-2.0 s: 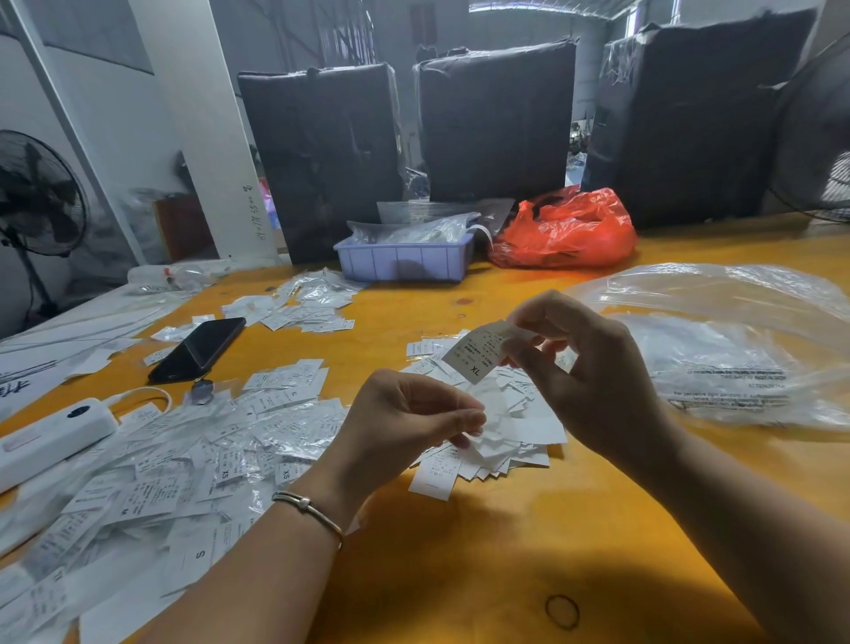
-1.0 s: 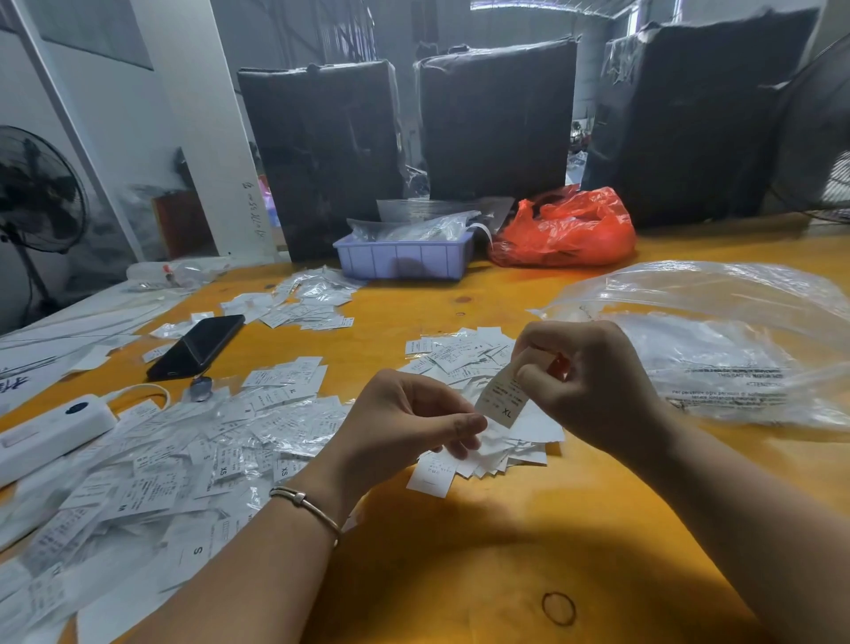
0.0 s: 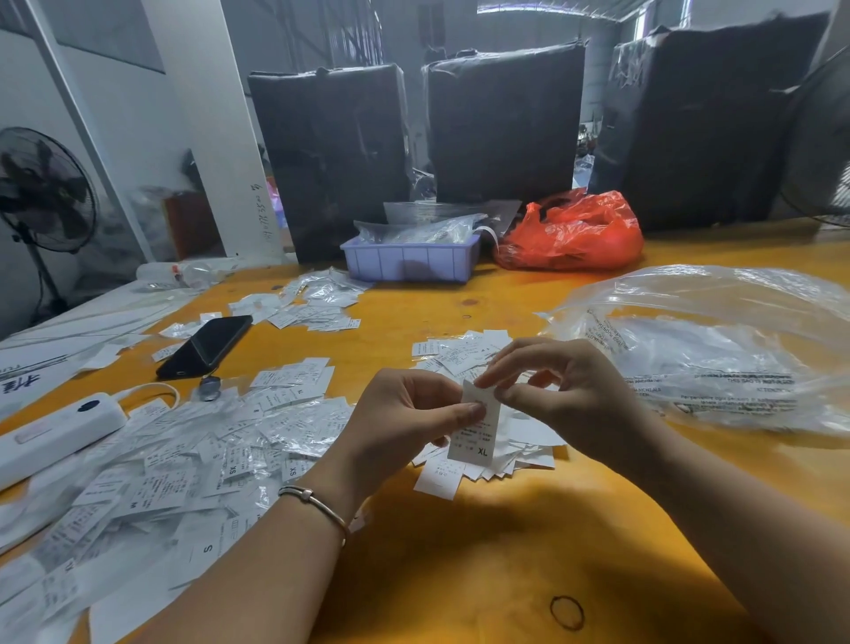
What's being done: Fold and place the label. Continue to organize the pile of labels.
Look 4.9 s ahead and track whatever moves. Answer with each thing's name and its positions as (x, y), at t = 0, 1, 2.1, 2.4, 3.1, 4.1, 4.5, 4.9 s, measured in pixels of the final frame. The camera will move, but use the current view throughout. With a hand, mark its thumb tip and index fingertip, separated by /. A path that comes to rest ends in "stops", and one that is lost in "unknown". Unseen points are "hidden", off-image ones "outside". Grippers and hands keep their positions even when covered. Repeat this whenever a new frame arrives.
white printed label: hidden hidden (463, 392) (460, 392) (482, 390) (484, 405) (475, 381) (498, 394)
small clear plastic sleeve: hidden hidden hidden hidden hidden hidden (561, 342) (512, 375)
left hand: (483, 406)/(482, 409) (318, 396)/(332, 387) (454, 394)/(465, 391) (448, 396)/(461, 396) (484, 392)/(476, 395) (477, 412)/(487, 405) (474, 387)/(474, 383) (494, 410)/(486, 406)
right hand: (499, 383)/(479, 383) (539, 425)/(531, 425) (634, 351)/(640, 322) (614, 370)/(616, 347) (548, 339)/(553, 318) (719, 327)/(700, 315) (567, 331)/(584, 313) (514, 376)/(510, 364)

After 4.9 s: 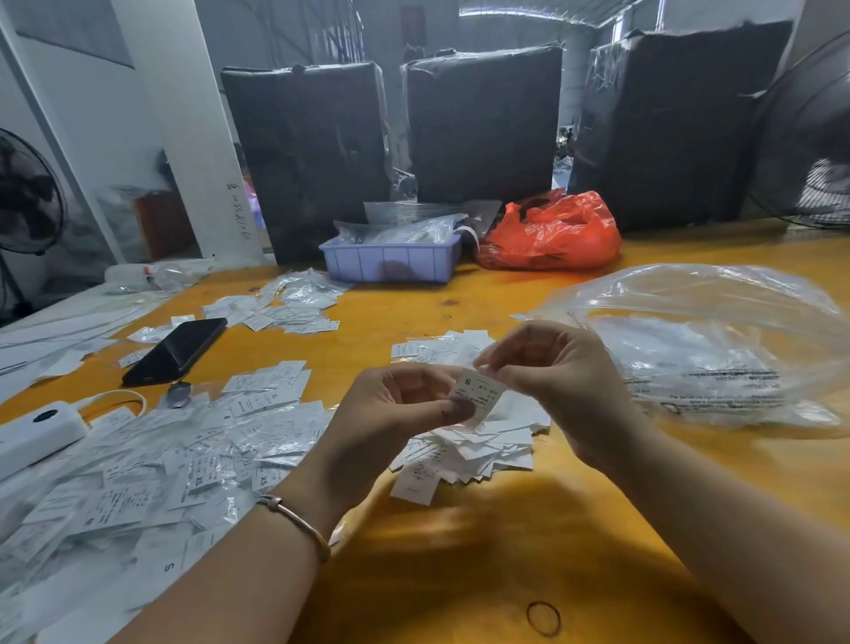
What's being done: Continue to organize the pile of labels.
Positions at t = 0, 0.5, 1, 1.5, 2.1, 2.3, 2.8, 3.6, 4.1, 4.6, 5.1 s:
white printed label: (474, 396) (489, 348) (479, 398) (487, 385) (496, 339) (494, 324) (497, 341) (497, 366) (487, 396) (507, 346) (482, 384)
small clear plastic sleeve: (489, 376) (467, 396) (447, 360) (469, 408) (468, 407) (470, 406) (470, 407) (473, 413) (471, 424) (461, 408) (474, 420)
left hand: (470, 412)/(462, 409) (443, 370)/(447, 369) (433, 368)/(416, 318) (461, 400)/(463, 404) (466, 400)/(454, 396) (463, 393)/(455, 391) (465, 396)/(456, 391) (465, 394)/(458, 396) (466, 406)/(458, 404) (446, 387)/(443, 379) (459, 396)/(463, 397)
right hand: (491, 377)/(487, 364) (498, 343)/(499, 349) (473, 356)/(459, 398) (483, 409)/(475, 399) (492, 366)/(507, 312) (506, 336)/(508, 341) (500, 347)/(508, 341) (504, 364)/(507, 363) (498, 397)/(492, 389) (527, 338)/(497, 325) (472, 392)/(472, 391)

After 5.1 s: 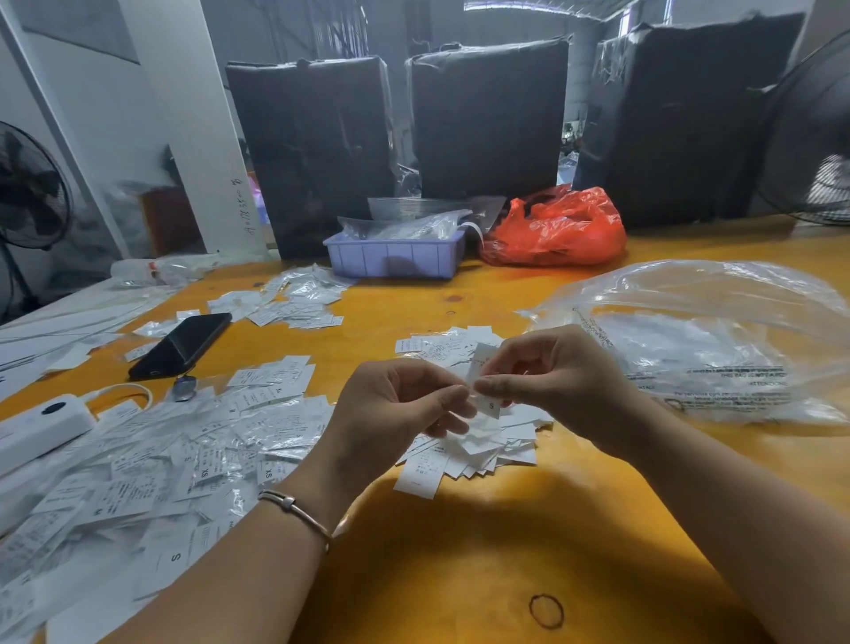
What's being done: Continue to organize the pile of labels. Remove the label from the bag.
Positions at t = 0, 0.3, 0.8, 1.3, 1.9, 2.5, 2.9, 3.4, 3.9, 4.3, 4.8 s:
white printed label: (486, 378) (512, 302) (489, 347) (497, 337) (491, 343) (489, 370) (481, 401) (463, 408) (451, 423) (444, 423) (386, 395)
small clear plastic sleeve: (478, 414) (474, 403) (479, 408) (481, 408) (482, 410) (479, 414) (471, 428) (461, 417) (450, 423) (444, 423) (386, 395)
left hand: (463, 390)/(467, 392) (462, 392)/(461, 391) (466, 393)/(464, 393) (466, 397)/(465, 398) (466, 398)/(465, 397) (468, 399)/(467, 398) (473, 403)/(471, 407) (464, 399)/(466, 402) (467, 397)/(464, 397) (468, 394)/(465, 370) (391, 359)/(399, 359)
right hand: (476, 386)/(476, 385) (514, 314)/(530, 238) (492, 349)/(495, 338) (508, 335)/(509, 333) (498, 344)/(501, 337) (496, 361)/(493, 365) (494, 382)/(484, 386) (481, 377)/(471, 371) (470, 393)/(465, 389) (485, 391)/(470, 369) (556, 348)/(545, 351)

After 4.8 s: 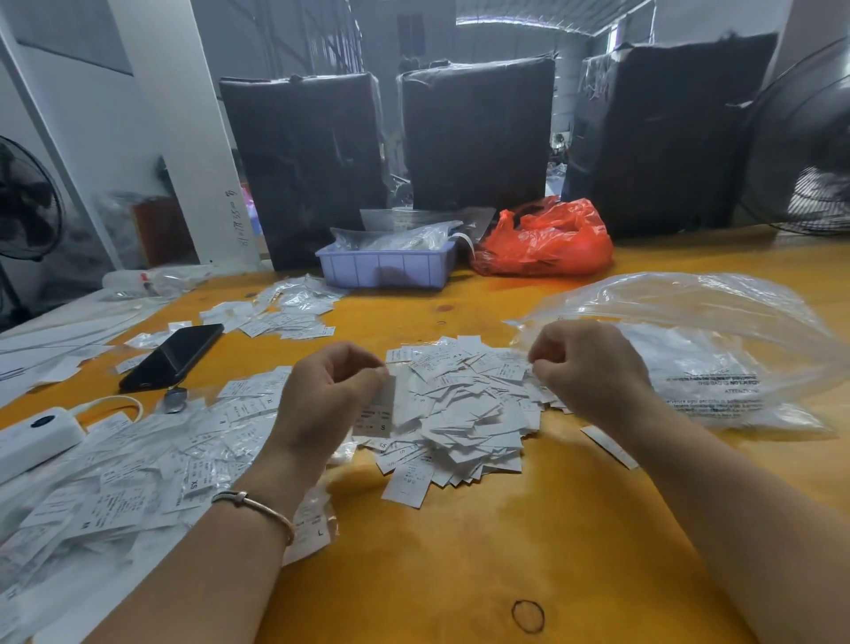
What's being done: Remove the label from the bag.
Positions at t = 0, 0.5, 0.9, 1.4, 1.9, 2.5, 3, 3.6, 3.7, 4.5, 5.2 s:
white printed label: hidden hidden hidden hidden hidden hidden hidden (494, 352) (494, 351) (467, 409) (461, 394)
small clear plastic sleeve: hidden hidden hidden (441, 388) (424, 396) (427, 397) (428, 398) (422, 404) (422, 403) (444, 391) (444, 379)
left hand: (380, 370)/(387, 370) (276, 396)/(285, 406) (357, 387)/(361, 372) (456, 409)/(445, 354) (413, 393)/(419, 386) (413, 396)/(409, 376) (417, 398)/(413, 376) (420, 408)/(416, 388) (419, 405)/(415, 393) (451, 406)/(451, 395) (449, 407)/(431, 411)
right hand: (540, 357)/(530, 360) (627, 371)/(618, 368) (619, 342)/(599, 344) (464, 409)/(461, 395) (475, 417)/(468, 396) (472, 427)/(478, 412) (485, 414)/(486, 413) (506, 358)/(513, 341) (506, 360)/(510, 326) (461, 398)/(461, 402) (464, 380)/(461, 388)

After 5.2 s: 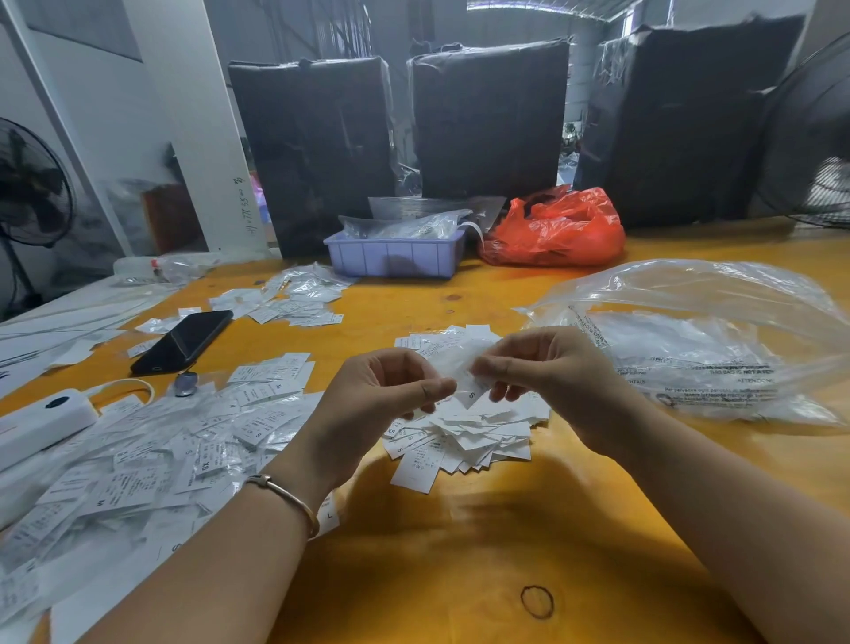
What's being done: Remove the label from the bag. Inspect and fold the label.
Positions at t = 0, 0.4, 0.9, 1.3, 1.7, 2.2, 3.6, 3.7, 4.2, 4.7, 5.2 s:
white printed label: (471, 381) (467, 392) (482, 348) (500, 323) (492, 334) (486, 334) (446, 414) (442, 413) (420, 395) hidden hidden
small clear plastic sleeve: (454, 365) (467, 415) (477, 405) (473, 394) (474, 395) (475, 396) (446, 414) (442, 413) (420, 395) hidden hidden
left hand: (460, 394)/(441, 397) (463, 410)/(459, 409) (462, 401)/(462, 407) (465, 399)/(463, 398) (464, 399)/(459, 395) (465, 401)/(461, 395) (457, 388)/(458, 390) (456, 385)/(456, 390) (418, 365)/(424, 365) (281, 381)/(295, 385) (337, 361)/(341, 344)
right hand: (475, 367)/(472, 375) (469, 395)/(468, 399) (482, 350)/(484, 344) (504, 329)/(508, 279) (491, 333)/(496, 298) (489, 333)/(499, 316) (462, 378)/(463, 380) (463, 390)/(461, 377) (508, 349)/(507, 348) (614, 355)/(610, 333) (599, 317)/(609, 324)

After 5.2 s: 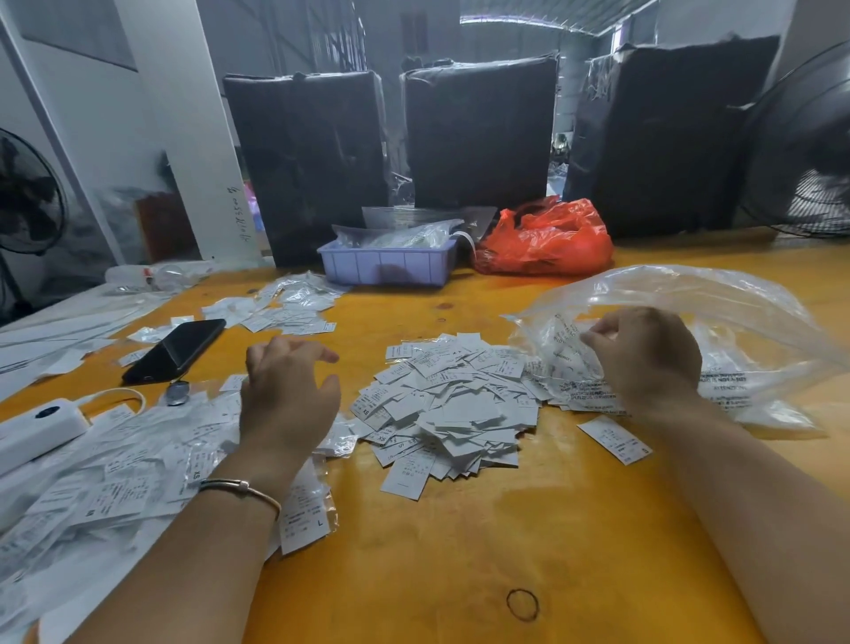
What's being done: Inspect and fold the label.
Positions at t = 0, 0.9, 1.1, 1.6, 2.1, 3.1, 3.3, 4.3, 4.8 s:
white printed label: hidden hidden hidden hidden hidden (462, 411) (488, 368) (503, 346) (473, 355)
small clear plastic sleeve: hidden (412, 384) (416, 380) (417, 380) (414, 378) (412, 371) (411, 371) (438, 389) (450, 403)
left hand: (329, 369)/(333, 353) (409, 376)/(403, 379) (414, 379)/(407, 384) (413, 390)/(412, 380) (400, 382)/(406, 378) (403, 376)/(405, 380) (404, 374)/(404, 379) (445, 402)/(435, 391) (448, 407)/(443, 403)
right hand: (584, 325)/(594, 333) (454, 435)/(450, 402) (458, 420)/(460, 414) (459, 400)/(458, 397) (467, 425)/(464, 400) (461, 402)/(473, 413) (500, 360)/(499, 374) (489, 358)/(494, 349) (470, 351)/(465, 346)

